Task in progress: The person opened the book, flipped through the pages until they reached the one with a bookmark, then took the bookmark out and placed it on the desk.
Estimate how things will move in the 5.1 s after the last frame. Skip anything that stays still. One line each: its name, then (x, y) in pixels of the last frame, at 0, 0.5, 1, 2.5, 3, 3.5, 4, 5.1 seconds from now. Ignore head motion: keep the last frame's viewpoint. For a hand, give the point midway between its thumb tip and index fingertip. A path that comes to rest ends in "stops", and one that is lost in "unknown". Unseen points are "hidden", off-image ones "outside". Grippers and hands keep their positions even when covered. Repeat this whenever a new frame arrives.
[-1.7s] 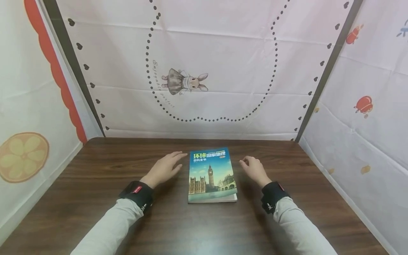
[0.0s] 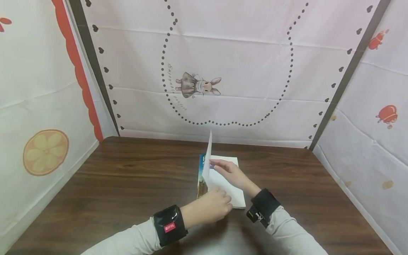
paperback book with Big Ben cover: (217, 178) (209, 177) (203, 177) (203, 178) (203, 178) (206, 176) (201, 178) (201, 176)
left hand: (218, 208) (196, 193) (190, 197) (195, 186) (181, 164) (199, 195) (192, 189) (199, 197)
right hand: (205, 163) (218, 184) (229, 199) (220, 172) (225, 197) (225, 196) (225, 194) (216, 179)

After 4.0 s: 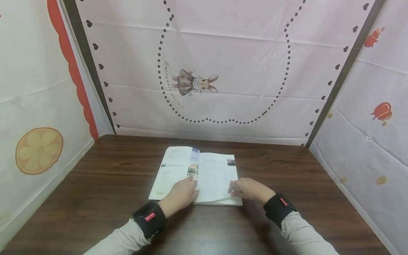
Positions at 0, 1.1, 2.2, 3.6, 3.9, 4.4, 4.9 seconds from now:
left hand: (190, 188) (196, 195) (172, 166) (197, 193) (196, 192) (191, 187) (177, 169)
right hand: (222, 192) (213, 177) (222, 199) (222, 178) (217, 171) (221, 170) (221, 191)

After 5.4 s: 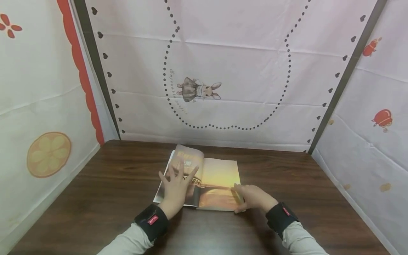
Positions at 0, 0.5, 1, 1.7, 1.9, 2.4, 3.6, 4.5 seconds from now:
left hand: (188, 179) (192, 202) (189, 201) (194, 198) (193, 195) (178, 178) (189, 198) (194, 190)
right hand: (225, 198) (225, 199) (230, 198) (212, 177) (214, 172) (221, 200) (229, 196) (217, 176)

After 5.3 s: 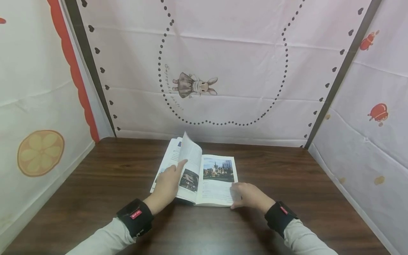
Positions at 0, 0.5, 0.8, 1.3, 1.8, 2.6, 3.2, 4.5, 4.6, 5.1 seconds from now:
left hand: (175, 168) (190, 186) (188, 189) (188, 188) (187, 189) (190, 190) (175, 167) (189, 193) (191, 196) (198, 199)
right hand: (222, 197) (222, 197) (222, 197) (225, 195) (225, 183) (214, 168) (221, 198) (226, 194) (226, 192) (218, 180)

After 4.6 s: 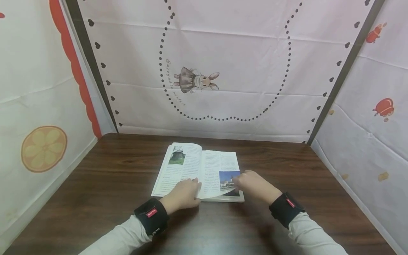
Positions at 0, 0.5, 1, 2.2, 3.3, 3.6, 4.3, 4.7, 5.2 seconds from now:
cream illustrated paper bookmark: hidden hidden hidden (206, 173) (204, 172) (204, 173) (245, 173) (279, 181) (276, 183)
left hand: (192, 191) (200, 194) (193, 188) (187, 177) (185, 185) (185, 185) (186, 183) stops
right hand: (228, 187) (220, 175) (217, 169) (223, 193) (199, 170) (199, 170) (238, 172) (271, 179) (270, 181)

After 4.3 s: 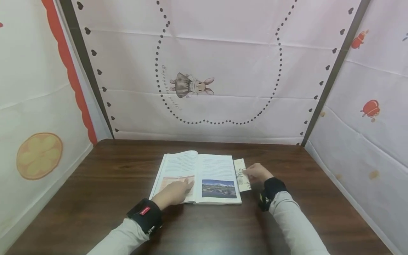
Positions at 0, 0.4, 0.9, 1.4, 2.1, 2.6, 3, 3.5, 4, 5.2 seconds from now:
cream illustrated paper bookmark: (242, 175) (274, 182) (272, 184) stops
left hand: (183, 186) (184, 185) (185, 185) (184, 186) (185, 187) (184, 187) (185, 187) (191, 192) (194, 193) (166, 172)
right hand: (235, 174) (266, 180) (265, 182) (262, 178) (215, 195) (217, 194) (221, 186) (212, 173) (201, 168) (222, 193)

